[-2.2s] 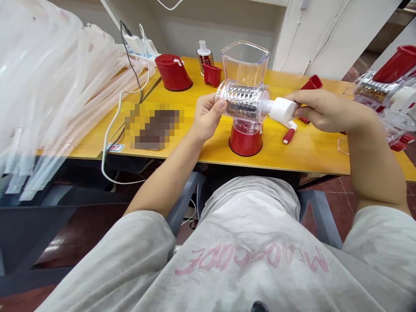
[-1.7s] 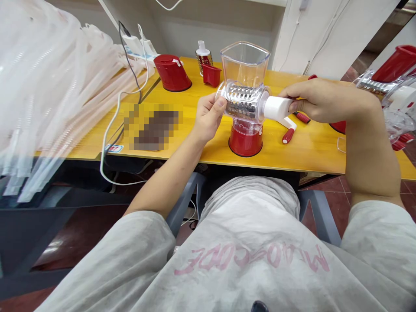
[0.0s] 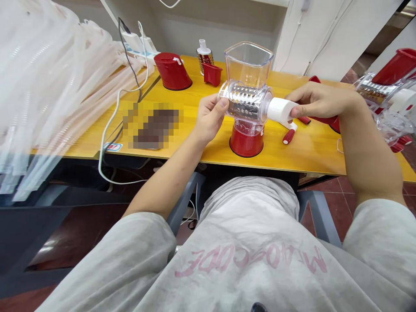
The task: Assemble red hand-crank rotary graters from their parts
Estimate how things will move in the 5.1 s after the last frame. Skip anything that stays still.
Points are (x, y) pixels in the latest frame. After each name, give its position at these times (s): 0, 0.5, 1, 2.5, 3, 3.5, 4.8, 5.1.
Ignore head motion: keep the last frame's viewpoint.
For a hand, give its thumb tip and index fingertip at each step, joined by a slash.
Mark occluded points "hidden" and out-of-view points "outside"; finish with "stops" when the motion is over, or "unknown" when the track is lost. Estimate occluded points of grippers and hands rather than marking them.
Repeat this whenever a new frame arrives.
white crank handle with red grip: (281, 110) (280, 110) (278, 111) (294, 54) (283, 124) (283, 117) stops
red food pusher: (315, 80) (315, 80) (315, 80) (315, 80) (315, 80) (315, 80) (294, 14) (284, 25)
left hand: (219, 98)/(232, 110) (220, 97)/(232, 111) (222, 100)/(235, 104) (240, 126)/(231, 84) (242, 128)/(230, 84) (239, 130)/(229, 84) stops
right hand: (284, 117)/(287, 119) (282, 118)/(288, 117) (281, 122)/(283, 121) (297, 60)/(295, 42) (292, 155)/(291, 147) (288, 105)/(293, 106) (291, 23)/(291, 12) unknown

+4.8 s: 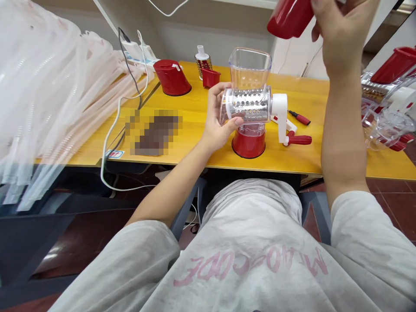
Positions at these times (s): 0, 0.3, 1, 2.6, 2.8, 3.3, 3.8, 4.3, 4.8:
white crank handle with red grip: (282, 121) (282, 121) (282, 121) (285, 130) (294, 125) (289, 128) (286, 130) stops
red food pusher: (291, 17) (280, 29) (247, 64) (250, 73) (250, 73) (250, 73) (250, 73) (251, 76) (291, 28)
left hand: (237, 132)/(228, 87) (239, 132)/(229, 87) (238, 132)/(229, 86) (225, 120)/(226, 87) stops

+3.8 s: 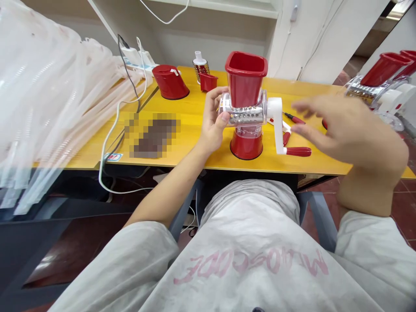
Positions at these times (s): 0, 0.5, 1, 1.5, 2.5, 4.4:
red rotary grater with clear housing and steel drum: (246, 114) (246, 115) (247, 113) (302, 28) (311, 68) (314, 68)
white crank handle with red grip: (278, 128) (278, 128) (278, 128) (320, 75) (321, 86) (332, 78)
red food pusher: (246, 78) (245, 81) (282, 37) outside (324, 41) (324, 43)
left hand: (221, 122)/(225, 92) (223, 122)/(226, 91) (222, 123)/(225, 91) (206, 110)/(205, 79) (235, 117)/(226, 85) (189, 90)/(170, 73)
right hand: (291, 126)/(285, 116) (242, 109)/(221, 61) unknown

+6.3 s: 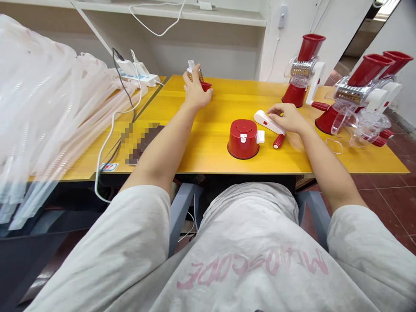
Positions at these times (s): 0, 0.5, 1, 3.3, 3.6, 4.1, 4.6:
clear plastic grater housing: (363, 124) (363, 124) (363, 124) (249, 94) (250, 97) (247, 95) (242, 95)
left hand: (220, 84)/(199, 70) (216, 105)/(202, 77) (222, 90)/(214, 76) (255, 118)/(238, 82) (249, 116)/(238, 87) (243, 119)/(231, 93) (245, 140)/(230, 121)
right hand: (267, 117)/(266, 116) (286, 94)/(284, 89) (361, 130)/(397, 103) (265, 108)/(265, 87) (258, 114)/(256, 90) (262, 104)/(260, 75) (235, 106)/(237, 39)

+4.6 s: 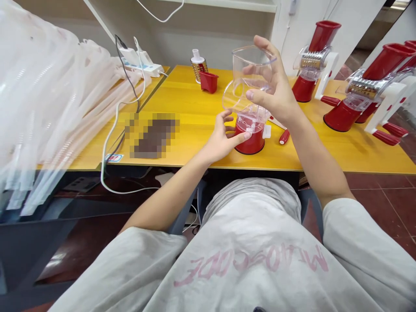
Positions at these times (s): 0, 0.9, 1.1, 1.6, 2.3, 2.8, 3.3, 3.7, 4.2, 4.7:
clear plastic grater housing: (251, 85) (246, 86) (250, 85) (251, 84) (251, 88) (248, 91) (254, 91) (259, 91) stops
left hand: (249, 135)/(234, 115) (255, 139)/(248, 118) (255, 139)/(248, 118) (254, 137)/(246, 117) (258, 147)/(242, 112) (253, 145)/(240, 123) (256, 148)/(247, 123) (235, 143)/(236, 115) (207, 73)/(193, 48) (209, 75)/(202, 61)
right hand: (241, 98)/(245, 25) (235, 100)/(242, 35) (228, 98)/(258, 15) (226, 93)/(279, 18) (255, 108)/(264, 55) (269, 102)/(255, 82) (273, 94)/(266, 88) (279, 88)/(276, 96) (273, 92)/(274, 101) (269, 95)/(270, 103)

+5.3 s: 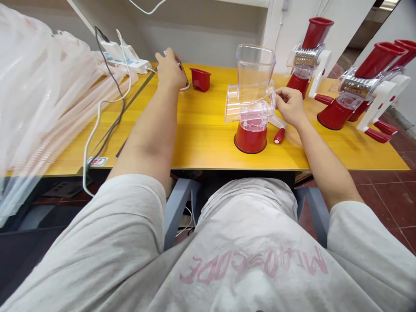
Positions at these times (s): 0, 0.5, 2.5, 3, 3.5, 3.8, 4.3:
steel grating drum with white end: (180, 75) hidden hidden (243, 103) (243, 104) (243, 104) (251, 102)
white crank handle with red grip: (278, 122) (278, 122) (285, 98) (293, 90) stops
right hand: (265, 91)/(269, 101) (264, 109)/(266, 107) (275, 99)/(276, 90) (267, 118)/(268, 84) stops

